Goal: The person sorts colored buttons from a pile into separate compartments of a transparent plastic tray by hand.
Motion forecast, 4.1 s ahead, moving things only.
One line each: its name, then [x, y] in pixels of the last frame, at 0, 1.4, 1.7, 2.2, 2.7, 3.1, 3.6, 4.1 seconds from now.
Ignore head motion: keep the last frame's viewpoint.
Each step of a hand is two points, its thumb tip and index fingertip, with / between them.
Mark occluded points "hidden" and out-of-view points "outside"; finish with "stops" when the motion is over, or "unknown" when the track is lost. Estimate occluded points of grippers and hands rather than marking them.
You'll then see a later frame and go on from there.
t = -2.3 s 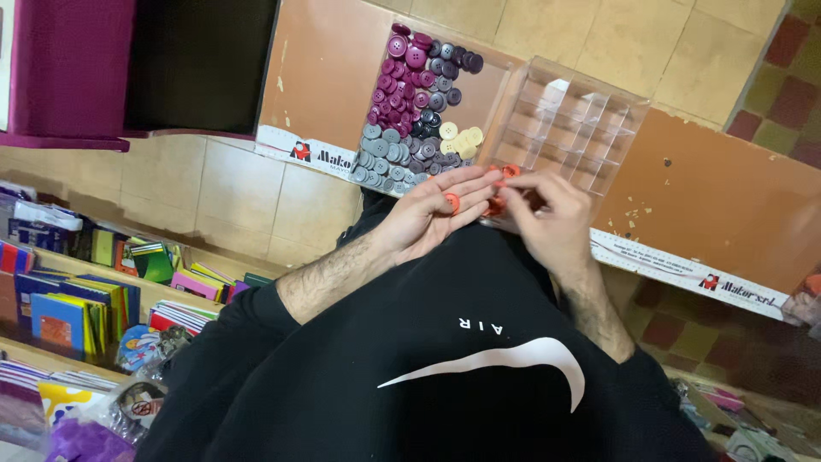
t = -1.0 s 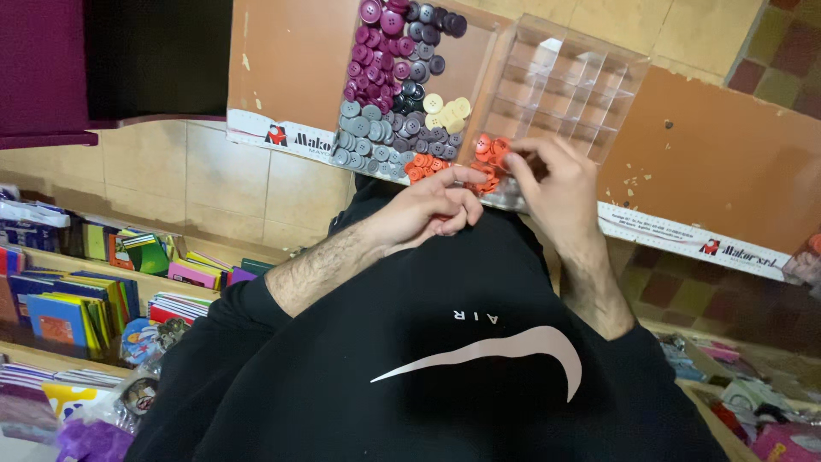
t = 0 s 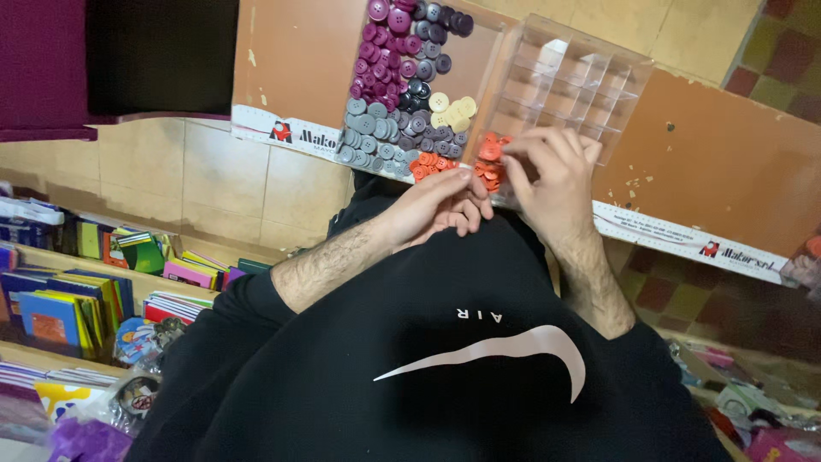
orange button: hidden [487, 189] [474, 143] hidden hidden hidden hidden hidden
bunch of cream buttons: [452, 112] [452, 112] [452, 112] [452, 112] [442, 110] [434, 97] [399, 157] [390, 155]
left hand: [468, 171]/[488, 192] [481, 179]/[482, 196] [436, 170]/[430, 193] [401, 150]/[397, 169] [408, 144]/[406, 161] [406, 141]/[411, 150] [414, 126]/[438, 140] [395, 124]/[422, 137]
right hand: [505, 158]/[504, 154] [495, 186]/[492, 186] [474, 136]/[470, 127] [467, 130]/[462, 106] [467, 122]/[452, 106] [465, 113]/[460, 103] [398, 187]/[399, 164] [440, 121]/[439, 96]

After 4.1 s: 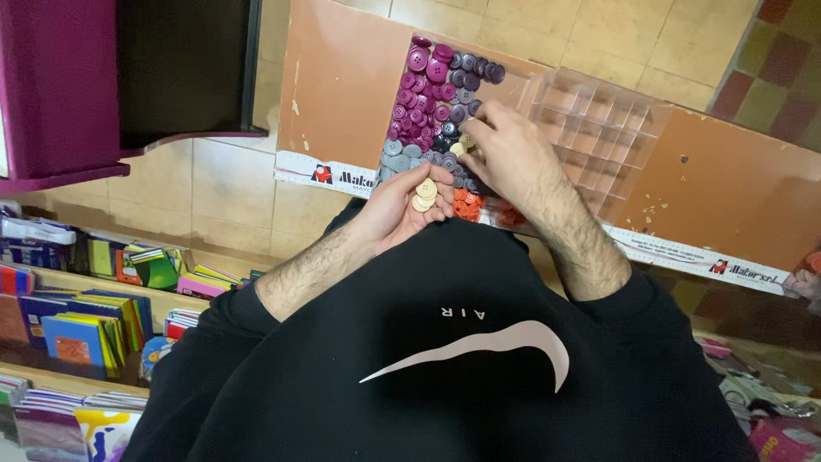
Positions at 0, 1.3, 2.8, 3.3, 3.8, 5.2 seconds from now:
bunch of cream buttons: [425, 195] [422, 202] [432, 218] [430, 216] [438, 219] [465, 236]
left hand: [429, 165]/[454, 177] [425, 169]/[453, 184] [442, 188]/[455, 201] [431, 183]/[461, 199] [444, 189]/[467, 194] [470, 224]/[483, 226]
right hand: [469, 158]/[469, 136] [481, 139]/[489, 108] [484, 175]/[487, 175] [480, 154]/[489, 145] [459, 219]/[458, 212] [563, 227]/[560, 219]

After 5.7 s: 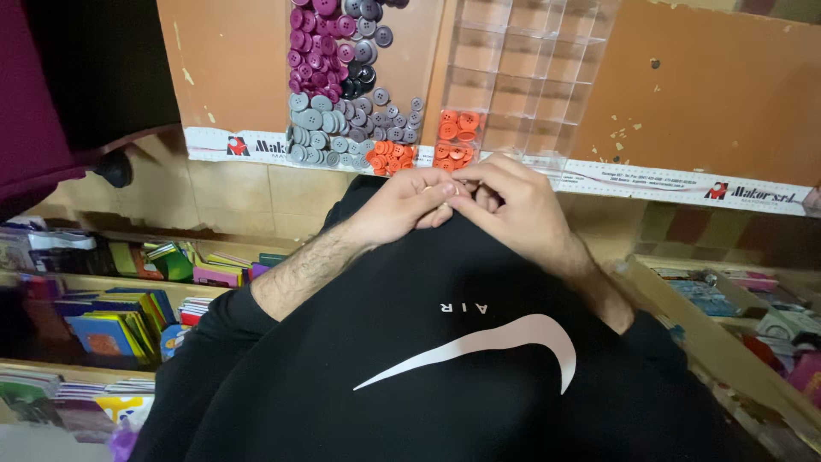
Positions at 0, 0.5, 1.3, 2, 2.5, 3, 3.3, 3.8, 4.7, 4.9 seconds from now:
bunch of cream buttons: [414, 199] [429, 203] [440, 195] [451, 188] [419, 190] [426, 177] [440, 179] [424, 174] [443, 185] [432, 177]
left hand: [452, 185]/[468, 199] [446, 180]/[473, 192] [458, 201]/[482, 168] [457, 193]/[483, 150] [430, 148]/[462, 146] [374, 112]/[466, 119] [396, 113]/[482, 120] [391, 122]/[460, 121] [413, 123]/[488, 129] [401, 119]/[474, 122]
right hand: [457, 196]/[456, 178] [500, 174]/[505, 166] [482, 185]/[479, 185] [471, 183]/[464, 186] [514, 157]/[514, 160] [478, 188]/[473, 173] [444, 196]/[446, 179] [516, 158]/[512, 155] [450, 177]/[444, 170] [497, 165]/[499, 156]

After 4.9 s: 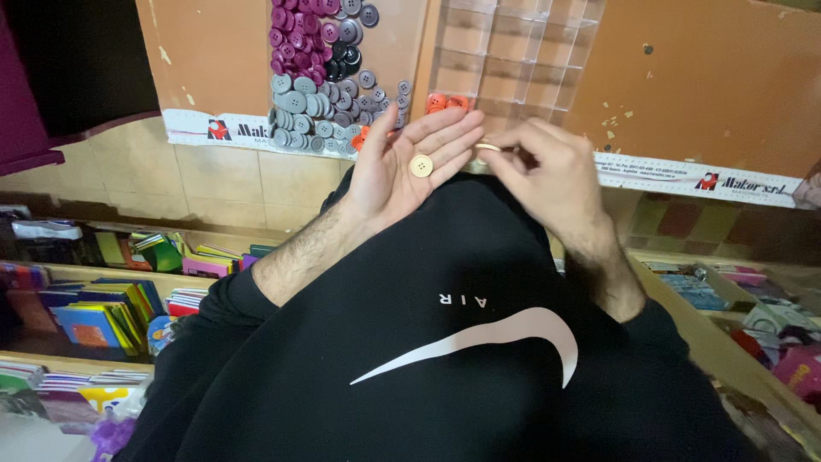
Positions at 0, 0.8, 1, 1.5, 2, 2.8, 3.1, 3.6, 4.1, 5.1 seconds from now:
bunch of cream buttons: [421, 166] [471, 153] [484, 150] stops
left hand: [388, 104]/[463, 108] [392, 94]/[466, 94] [376, 94]/[437, 90] [378, 111]/[406, 117] [392, 123]/[413, 121] [370, 150]/[370, 172] [300, 144]/[287, 132] [295, 145]/[273, 123] [289, 133]/[267, 111] [298, 114]/[288, 106]
right hand: [486, 153]/[488, 144] [469, 153]/[478, 146] [505, 148]/[509, 140] [578, 102]/[582, 102] [548, 116]/[554, 116] [390, 131]/[386, 131] [344, 135]/[336, 126] [320, 133]/[297, 114] [351, 94]/[324, 74] [323, 102]/[320, 96]

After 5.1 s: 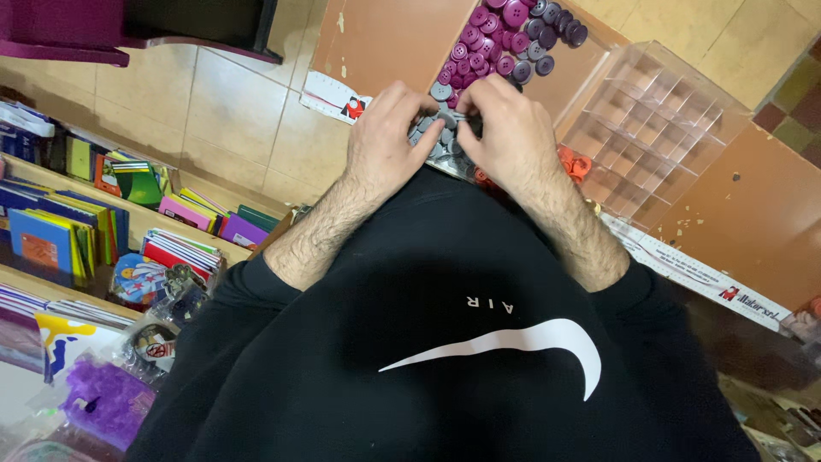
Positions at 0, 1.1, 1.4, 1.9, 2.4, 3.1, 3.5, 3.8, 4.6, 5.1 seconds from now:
bunch of gray buttons: [443, 122] [435, 190] [423, 186] [427, 182] [442, 183] [434, 178] [433, 178] [439, 183] stops
left hand: [439, 121]/[434, 111] [428, 137]/[479, 165] [414, 132]/[465, 160] [420, 131]/[470, 156] [435, 139]/[479, 170] [423, 133]/[472, 162] [425, 131]/[467, 149] [437, 138]/[477, 164] [437, 135]/[476, 154] [441, 143]/[471, 158]
right hand: [464, 119]/[465, 113] [481, 140]/[480, 120] [467, 133]/[474, 115] [490, 134]/[493, 122] [460, 134]/[458, 124] [462, 105]/[465, 110] [442, 182]/[444, 167] [453, 109]/[443, 87] [458, 177]/[457, 175] [455, 153]/[449, 155]

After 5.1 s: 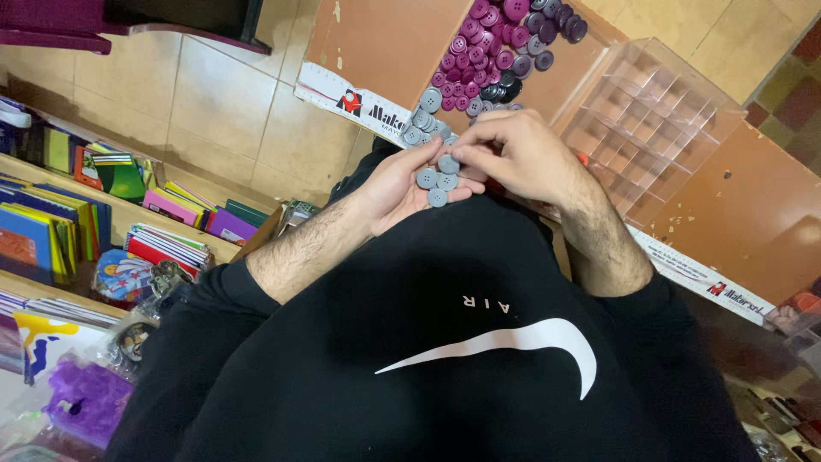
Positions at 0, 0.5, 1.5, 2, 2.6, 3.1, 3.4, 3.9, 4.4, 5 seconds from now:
bunch of gray buttons: [439, 181] [432, 183] [464, 207] [499, 220] [565, 215] [572, 235] [560, 234] [541, 226] [533, 209] [551, 217]
gray button: hidden hidden hidden hidden hidden hidden [573, 249] [640, 238] [622, 225] [622, 225]
left hand: [442, 140]/[471, 155] [441, 155]/[471, 162] [481, 173]/[492, 184] [524, 189]/[529, 208] [579, 186]/[602, 206] [580, 206]/[598, 221] [569, 204]/[584, 221] [553, 191]/[569, 219] [549, 175]/[567, 207] [568, 199]/[586, 207]
right hand: [457, 150]/[451, 152] [436, 106]/[442, 84] [482, 210]/[477, 201] [526, 215]/[528, 219] [589, 237]/[598, 229] [620, 262]/[620, 250] [614, 266]/[612, 260] [641, 244]/[652, 239] [624, 239]/[624, 236] [565, 243]/[578, 237]

